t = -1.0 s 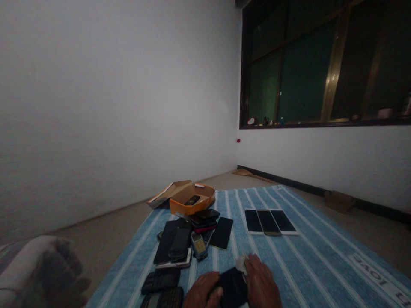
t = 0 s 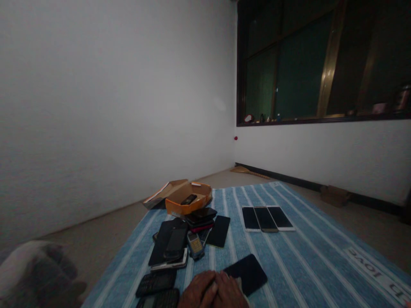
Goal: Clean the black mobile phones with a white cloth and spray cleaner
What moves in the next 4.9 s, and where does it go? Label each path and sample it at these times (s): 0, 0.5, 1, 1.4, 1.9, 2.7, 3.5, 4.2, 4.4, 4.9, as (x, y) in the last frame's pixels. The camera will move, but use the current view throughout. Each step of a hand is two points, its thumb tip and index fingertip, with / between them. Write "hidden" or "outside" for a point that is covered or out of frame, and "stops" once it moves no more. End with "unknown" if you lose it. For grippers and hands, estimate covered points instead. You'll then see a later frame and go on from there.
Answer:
white cloth: (237, 276) (236, 283) (235, 280) (226, 275) (230, 266) (218, 279) (219, 277) (221, 279) (222, 279) (216, 271)

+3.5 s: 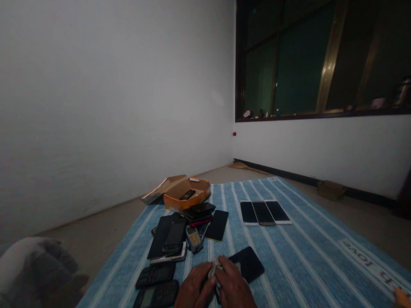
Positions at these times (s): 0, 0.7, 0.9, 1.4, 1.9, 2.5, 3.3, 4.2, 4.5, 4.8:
white cloth: (216, 269) (218, 271) (219, 271) (214, 264) (211, 270) (210, 279) (216, 264) (226, 262) (225, 260) (223, 260)
left hand: (213, 279)/(216, 265) (211, 283)/(218, 273) (212, 282)/(218, 273) (211, 285)/(219, 270) (215, 295)/(218, 263) (213, 286)/(219, 279) (220, 296)/(231, 276) (213, 289)/(215, 268) (212, 298)/(215, 265) (211, 302)/(217, 263)

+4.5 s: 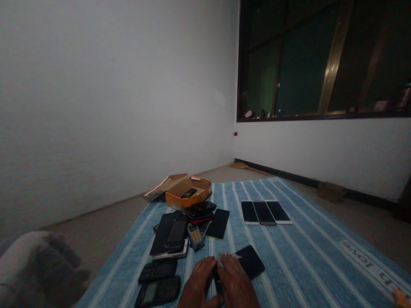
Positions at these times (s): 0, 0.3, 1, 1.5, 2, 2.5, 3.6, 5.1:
black smartphone: (240, 268) (242, 267) (242, 268) (238, 272) (240, 272) (241, 271) (239, 267) (235, 244)
white cloth: (226, 258) (223, 257) (223, 261) (247, 249) (239, 253) (238, 264) (246, 253) (222, 240)
left hand: (213, 294)/(216, 262) (212, 298)/(218, 260) (219, 298)/(219, 263) (222, 303)/(220, 265) (221, 304)/(222, 267) (224, 304)/(222, 265) (226, 296)/(226, 271) (218, 251)/(220, 260)
right hand: (225, 278)/(214, 261) (224, 276)/(211, 261) (222, 283)/(211, 267) (248, 264)/(238, 252) (241, 271)/(230, 261) (243, 290)/(228, 273) (249, 271)/(238, 260) (220, 261)/(211, 252)

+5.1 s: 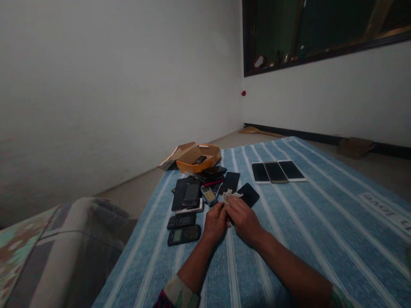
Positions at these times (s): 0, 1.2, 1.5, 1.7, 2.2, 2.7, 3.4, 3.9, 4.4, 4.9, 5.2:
black smartphone: (242, 200) (243, 206) stops
white cloth: (230, 198) (246, 192) (234, 201) (237, 195) (242, 194) (242, 194) (238, 198) (230, 213) (230, 214) (229, 211) (230, 206)
left hand: (227, 206)/(229, 212) (242, 228)/(230, 204) (240, 223)/(231, 202) (240, 227)/(230, 202) stops
right hand: (229, 213)/(221, 207) (249, 204)/(240, 199) (233, 213)/(225, 207) (244, 206)/(233, 197) (248, 203)/(237, 200) (246, 205)/(237, 202) (244, 207)/(234, 204) (240, 224)/(230, 226) (237, 223)/(231, 228) (231, 220)/(225, 222) (231, 217)/(224, 217)

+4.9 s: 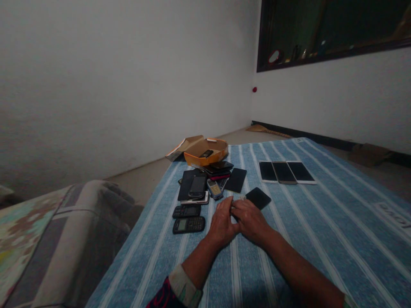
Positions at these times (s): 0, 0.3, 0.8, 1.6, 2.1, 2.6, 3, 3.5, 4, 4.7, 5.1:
white cloth: (234, 205) (235, 201) (236, 199) (238, 196) (244, 191) (238, 198) (244, 193) (251, 190) (242, 194) (244, 193) (241, 194)
right hand: (235, 215)/(229, 216) (235, 212)/(227, 211) (234, 209)/(227, 206) (242, 205)/(235, 201) (252, 200)/(242, 197) (236, 209)/(229, 204) (248, 204)/(239, 199) (256, 200)/(246, 195) (248, 203)/(239, 200) stops

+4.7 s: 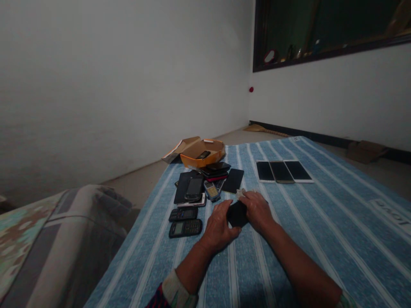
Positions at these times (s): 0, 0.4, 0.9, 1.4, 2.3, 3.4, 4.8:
white cloth: (241, 194) (238, 196) (236, 198) (238, 197) (238, 196) (230, 200) (229, 199)
right hand: (246, 203)/(238, 201) (244, 204)/(236, 203) (241, 206)/(233, 205) (243, 205)/(236, 204) (244, 205)/(235, 204) (234, 210)/(229, 210) (236, 207)/(229, 208)

